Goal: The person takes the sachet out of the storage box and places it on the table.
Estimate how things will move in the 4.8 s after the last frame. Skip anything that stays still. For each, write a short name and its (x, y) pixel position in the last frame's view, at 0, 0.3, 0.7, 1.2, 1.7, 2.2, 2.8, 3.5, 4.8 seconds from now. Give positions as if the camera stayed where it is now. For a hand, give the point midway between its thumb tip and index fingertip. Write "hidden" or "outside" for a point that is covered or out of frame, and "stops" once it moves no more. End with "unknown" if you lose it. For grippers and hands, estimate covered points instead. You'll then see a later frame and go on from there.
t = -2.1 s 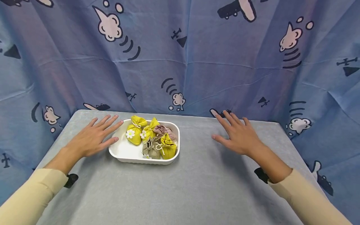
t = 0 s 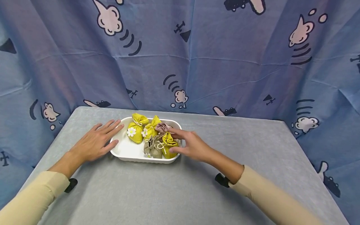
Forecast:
yellow drawstring sachet: (169, 148) (169, 148) (167, 149) (168, 149) (168, 148) (173, 142) (192, 132) (209, 134) (210, 138)
right hand: (174, 140) (172, 141) (171, 143) (171, 142) (172, 140) (178, 129) (198, 119) (216, 121) (203, 124)

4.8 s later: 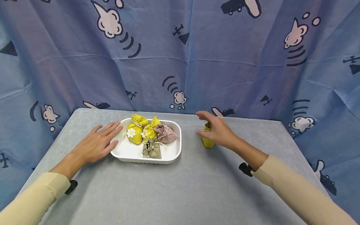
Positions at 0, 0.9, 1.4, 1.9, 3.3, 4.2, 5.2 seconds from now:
gray-green drawstring sachet: (152, 150) (152, 150) (152, 150) (149, 149) (150, 148) (161, 140) (189, 130)
right hand: (202, 124) (165, 142) (159, 144) (155, 143) (154, 142) (163, 131) (195, 120)

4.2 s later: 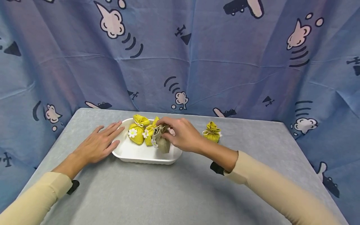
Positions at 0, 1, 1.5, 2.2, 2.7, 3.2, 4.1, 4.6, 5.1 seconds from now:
gray-green drawstring sachet: (163, 141) (191, 130) (193, 137) (194, 139) (195, 134) stops
right hand: (165, 131) (197, 120) (199, 126) (202, 129) (188, 128) (172, 130) stops

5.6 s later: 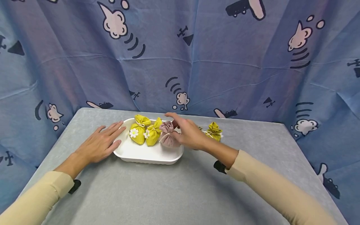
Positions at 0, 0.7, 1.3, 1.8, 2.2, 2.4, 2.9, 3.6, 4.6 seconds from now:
pink drawstring sachet: (169, 136) (180, 129) (193, 140) (195, 146) (194, 150) (194, 150) (190, 158) stops
right hand: (173, 124) (186, 116) (199, 125) (200, 133) (199, 138) (198, 137) (191, 128) (179, 117) (166, 123)

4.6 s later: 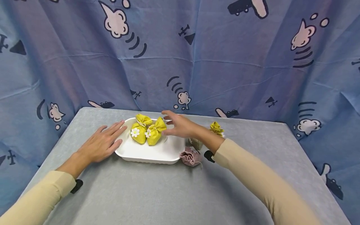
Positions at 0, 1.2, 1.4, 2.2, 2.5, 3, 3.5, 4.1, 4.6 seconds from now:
yellow drawstring sachet: (155, 133) (152, 135) (152, 135) (155, 137) (158, 136) (172, 132) (189, 132) (208, 137) (213, 149)
right hand: (167, 123) (158, 125) (157, 125) (159, 125) (161, 123) (176, 118) (195, 117) (215, 123) (219, 135)

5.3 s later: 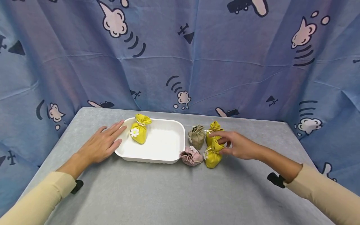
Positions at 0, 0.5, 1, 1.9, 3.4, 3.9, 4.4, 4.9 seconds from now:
right hand: (219, 144) (212, 137) (194, 123) (172, 115) (148, 119) (142, 124) (137, 125) (140, 125)

